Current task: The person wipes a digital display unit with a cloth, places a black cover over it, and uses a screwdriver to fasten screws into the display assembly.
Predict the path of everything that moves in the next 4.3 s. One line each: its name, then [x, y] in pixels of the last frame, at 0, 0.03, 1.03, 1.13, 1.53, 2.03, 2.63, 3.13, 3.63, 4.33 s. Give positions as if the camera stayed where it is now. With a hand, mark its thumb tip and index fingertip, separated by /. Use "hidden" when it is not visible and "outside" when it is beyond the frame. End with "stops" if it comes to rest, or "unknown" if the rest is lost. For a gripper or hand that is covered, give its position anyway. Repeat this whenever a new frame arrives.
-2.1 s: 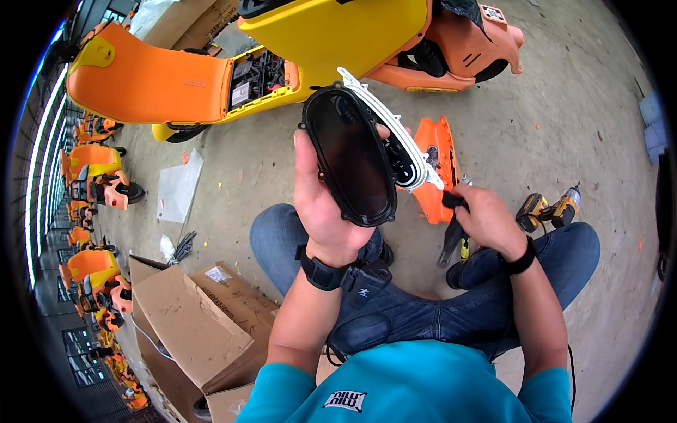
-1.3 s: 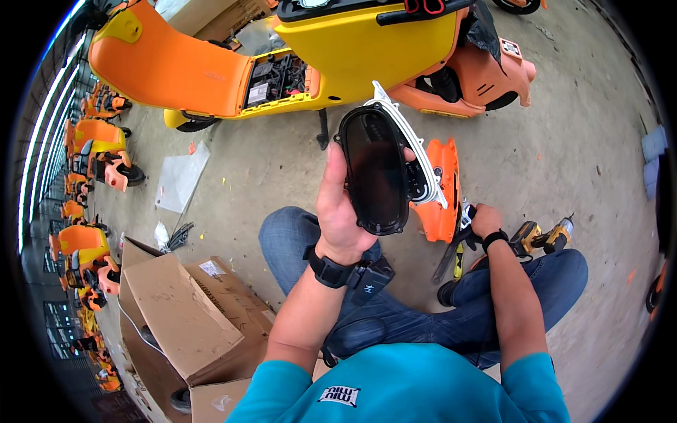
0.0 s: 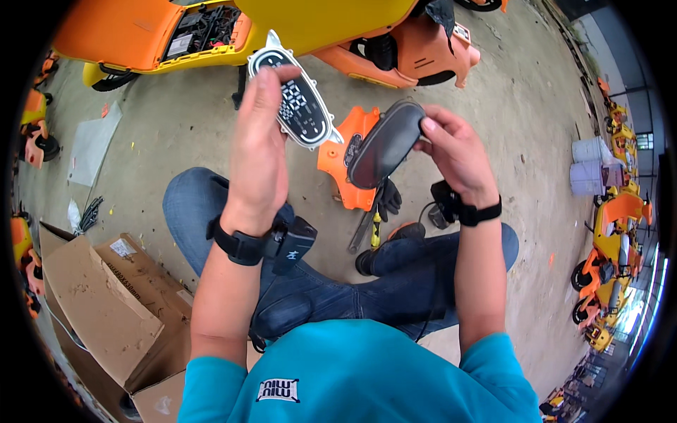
white-framed digital display unit: [293, 97] [292, 98] [312, 102] [307, 108] [291, 96] [276, 88] [329, 100] [331, 98] [336, 97] [343, 104]
black oval display cover: [386, 145] [388, 144] [358, 162] stops
black oval display cover: hidden hidden hidden outside outside outside [368, 91] [374, 101] [381, 99] [432, 112]
left hand: [260, 72]/[305, 75] [255, 71]/[301, 70] [273, 86]/[289, 75] [289, 97]/[286, 82] [283, 95]/[288, 81] [268, 90]/[274, 72] [296, 95]/[325, 77] [314, 104]/[330, 82] [324, 109]/[335, 83] [341, 114]/[341, 91]
right hand: [428, 119]/[410, 112] [425, 117]/[409, 111] [358, 144]/[360, 143] [360, 133]/[364, 132] outside outside [426, 123]/[414, 120] [427, 131]/[412, 130] [426, 140]/[412, 135] [415, 144]/[412, 119]

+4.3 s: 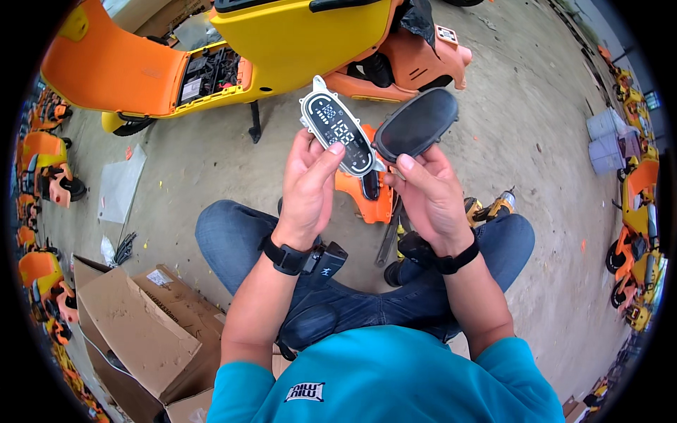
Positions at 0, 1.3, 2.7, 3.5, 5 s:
white-framed digital display unit: [337, 132] [359, 159] [366, 174] [371, 175] [362, 163]
black oval display cover: [417, 125] [417, 146] [391, 174] [376, 174] [362, 166]
left hand: [336, 142]/[335, 120] [343, 150]/[371, 139] [340, 133]/[382, 149] [375, 162]/[382, 161] [357, 157]/[361, 152]
right hand: [406, 158]/[402, 134] [464, 149]/[449, 129] [392, 135]/[393, 130] [380, 134]/[381, 130] [369, 199]/[375, 196]

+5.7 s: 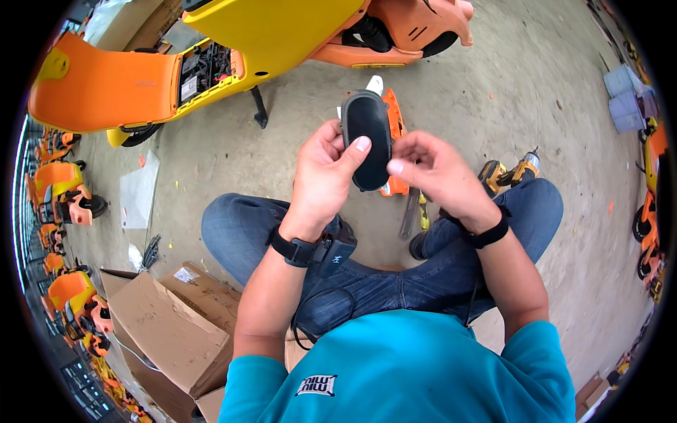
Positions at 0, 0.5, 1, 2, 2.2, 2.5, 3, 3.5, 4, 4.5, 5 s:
white-framed digital display unit: [367, 137] [398, 162] [408, 156] [337, 126] [325, 108] [318, 108] [285, 169] [299, 161] [316, 156] [305, 144] [291, 174]
black oval display cover: [382, 136] [382, 136] [382, 136] [382, 136] [382, 136] [382, 136] [378, 129] [394, 135] [375, 114] [406, 128] [386, 139]
black oval display cover: [367, 141] [400, 164] [410, 156] [335, 123] [323, 105] [316, 107] [281, 169] [296, 161] [314, 155] [302, 142] [289, 174]
left hand: [369, 138]/[368, 123] [400, 169]/[397, 150] [375, 134]/[372, 128] [336, 112]/[350, 104] [325, 91]/[337, 81] [316, 102]/[324, 93] [273, 160]/[282, 147] [287, 152]/[304, 132] [314, 149]/[314, 131] [300, 131]/[312, 111] [265, 133]/[290, 114]
right hand: [391, 163]/[393, 152] [406, 147]/[399, 130] [419, 125]/[414, 122] [404, 127]/[406, 130] [377, 154]/[380, 151] [372, 154]/[376, 152] [377, 143]/[380, 144] [391, 137]/[394, 141] [369, 134]/[372, 139] [414, 113]/[412, 116] [384, 129]/[385, 136]

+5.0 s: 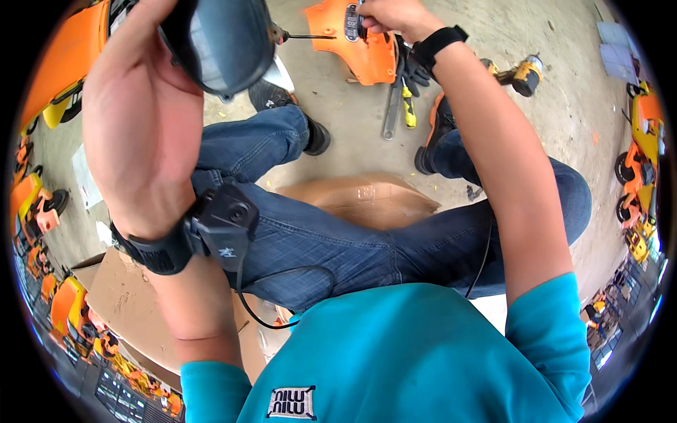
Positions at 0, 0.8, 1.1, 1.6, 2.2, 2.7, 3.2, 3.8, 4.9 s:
white-framed digital display unit: [222, 37] [290, 11] [307, 14] [301, 30] [306, 31] [305, 30] [302, 27] [290, 22] [256, 13]
black oval display cover: [362, 19] [347, 23] stops
black oval display cover: [218, 37] [288, 10] [304, 12] [297, 27] [302, 30] [301, 29] [299, 26] [287, 21] [245, 10]
black work glove: [413, 69] [413, 69] [396, 78] [394, 101] [395, 110] stops
left hand: outside outside outside/[304, 0] [283, 9]/[302, 9] [289, 9]/[301, 13] [293, 12]/[296, 21] [289, 5]/[289, 24] [278, 3]/[279, 24] outside
right hand: [358, 9]/[360, 15] [422, 52]/[429, 47] [392, 98]/[394, 92] [395, 107]/[398, 105] [436, 76]/[438, 74] [426, 70]/[425, 67] [418, 49]/[418, 48] [410, 23]/[409, 25] [371, 47]/[370, 48]

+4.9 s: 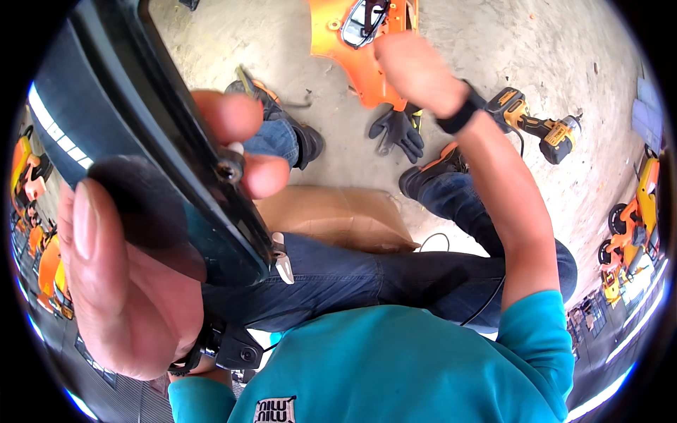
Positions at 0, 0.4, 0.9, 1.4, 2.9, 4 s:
white-framed digital display unit: [164, 148] [148, 173] [185, 225] [198, 232] [176, 141] [248, 127]
black oval display cover: [143, 148] [131, 177] [174, 228] [187, 234] [166, 141] [246, 127]
black work glove: [398, 131] [398, 131] [428, 106] [439, 86] stops
left hand: [72, 191]/[169, 66] [62, 205]/[136, 76] [58, 225]/[168, 19] [69, 136]/outside [110, 168]/[187, 73] [232, 118]/[269, 72]
right hand: [390, 59]/[390, 58] [433, 97]/[441, 91] [436, 87]/[445, 79] [420, 141]/[424, 140] [398, 72]/[400, 64] [382, 51]/[385, 51]

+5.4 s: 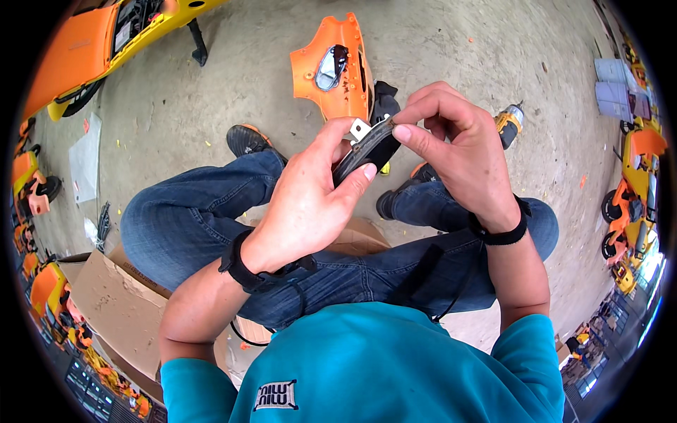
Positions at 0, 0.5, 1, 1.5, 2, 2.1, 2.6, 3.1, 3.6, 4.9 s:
white-framed digital display unit: [363, 148] [366, 151] [365, 171] [297, 122] [300, 118] [311, 125] [300, 116] [308, 112] [309, 112] [304, 103]
black oval display cover: [368, 152] [371, 154] [366, 172] [296, 121] [300, 118] [310, 125] [308, 115] [317, 111] [318, 111] [314, 102]
yellow and black screwdriver: [385, 167] [385, 167] [385, 167] [385, 167] [391, 154] [407, 159] [520, 40] [472, 64] [463, 63] [456, 74]
left hand: [368, 171]/[361, 137] [372, 174]/[366, 135] [370, 162]/[366, 136] [284, 103]/[299, 78] [287, 95]/[307, 72] [293, 99]/[315, 78] [316, 116]/[308, 66] [331, 124]/[303, 49] [334, 124]/[302, 50] [329, 129]/[298, 50]
right hand: [400, 136]/[404, 125] [399, 132]/[404, 118] [435, 91]/[430, 90] [381, 162]/[393, 160] [396, 172]/[405, 177] [424, 160]/[435, 164] [569, 94]/[561, 66] [547, 107]/[539, 71] [545, 106]/[536, 69] [528, 106]/[523, 68]

